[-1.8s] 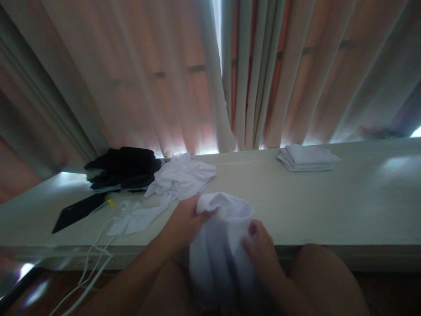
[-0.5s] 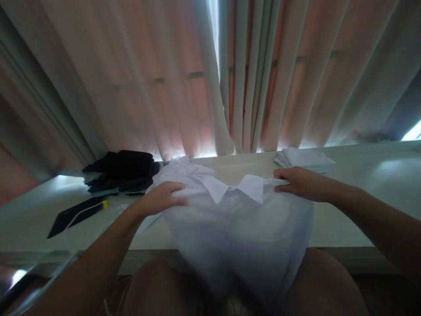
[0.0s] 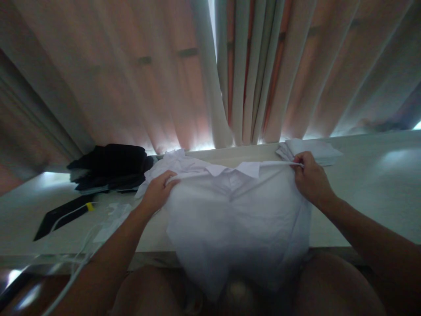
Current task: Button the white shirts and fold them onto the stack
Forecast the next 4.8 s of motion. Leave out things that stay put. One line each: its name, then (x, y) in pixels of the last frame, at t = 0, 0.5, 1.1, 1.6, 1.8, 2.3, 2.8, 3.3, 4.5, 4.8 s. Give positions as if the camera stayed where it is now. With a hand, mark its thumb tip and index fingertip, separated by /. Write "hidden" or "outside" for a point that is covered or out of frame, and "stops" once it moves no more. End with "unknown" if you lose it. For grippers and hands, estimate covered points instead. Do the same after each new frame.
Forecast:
white long-sleeved collared shirt: (237, 228) (233, 229) (230, 227) (230, 226) (230, 226) (230, 226) (230, 226) (229, 224) (236, 228) (238, 230)
left hand: (177, 180)/(176, 180) (203, 184)/(201, 182) (215, 177)/(219, 175) (213, 177)/(214, 173) (213, 177)/(213, 175) (214, 175)/(214, 176) (216, 178)/(221, 173) (215, 177)/(219, 175) (236, 198)/(235, 188) (236, 198)/(235, 187)
right hand: (296, 166)/(293, 161) (260, 179)/(259, 180) (238, 182)/(238, 176) (238, 182)/(239, 175) (238, 182)/(239, 175) (238, 182)/(239, 176) (238, 182)/(239, 176) (237, 182)/(241, 174) (308, 238)/(307, 240) (340, 200)/(338, 206)

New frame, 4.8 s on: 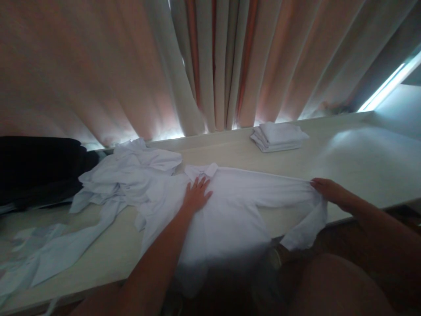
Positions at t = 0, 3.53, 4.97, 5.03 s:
white long-sleeved collared shirt: (214, 228) (229, 218) stops
left hand: (211, 192)/(210, 180) (165, 199)/(166, 192) (200, 174)/(199, 172) (200, 175)/(199, 172)

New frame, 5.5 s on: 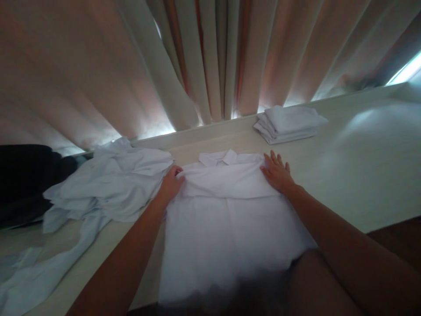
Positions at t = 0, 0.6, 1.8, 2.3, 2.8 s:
white long-sleeved collared shirt: (230, 224) (229, 230) (233, 234) (235, 230) (236, 229)
left hand: (183, 177)/(184, 172) (156, 216)/(151, 208) unknown
right hand: (263, 166)/(265, 155) (241, 176)/(240, 163) (199, 226)/(193, 208) stops

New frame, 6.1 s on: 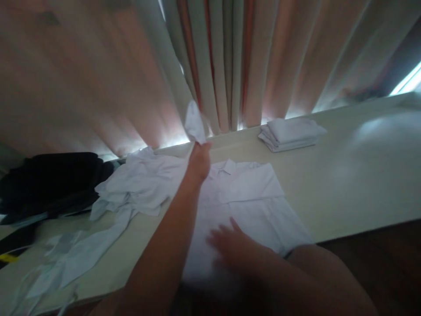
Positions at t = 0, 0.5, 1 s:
left hand: (219, 144)/(220, 137) (231, 196)/(228, 183) (184, 210)/(182, 209)
right hand: (214, 264)/(206, 242) (239, 221)/(236, 217) (264, 188)/(264, 180)

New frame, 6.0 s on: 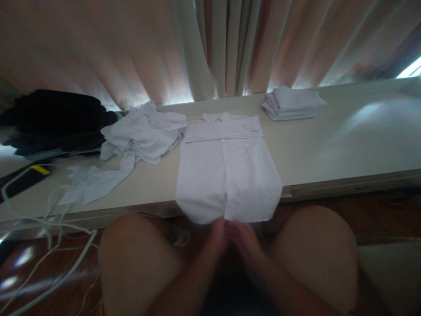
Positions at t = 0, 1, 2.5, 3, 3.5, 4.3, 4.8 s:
white long-sleeved collared shirt: (226, 169) (226, 167) hidden hidden (227, 201) (230, 155) (230, 157)
right hand: (234, 219)/(233, 221) (275, 205)/(269, 201) unknown

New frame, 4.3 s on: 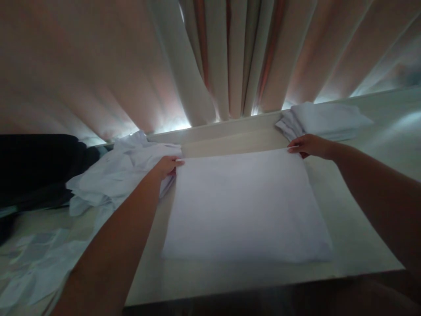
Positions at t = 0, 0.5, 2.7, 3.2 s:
white long-sleeved collared shirt: (242, 206) (243, 209) (273, 271) (287, 258)
left hand: (188, 164)/(185, 164) (196, 173)/(199, 165) (234, 191)/(229, 197) unknown
right hand: (285, 151)/(288, 153) (271, 160)/(273, 150) outside/(219, 274) (321, 290)/(272, 250)

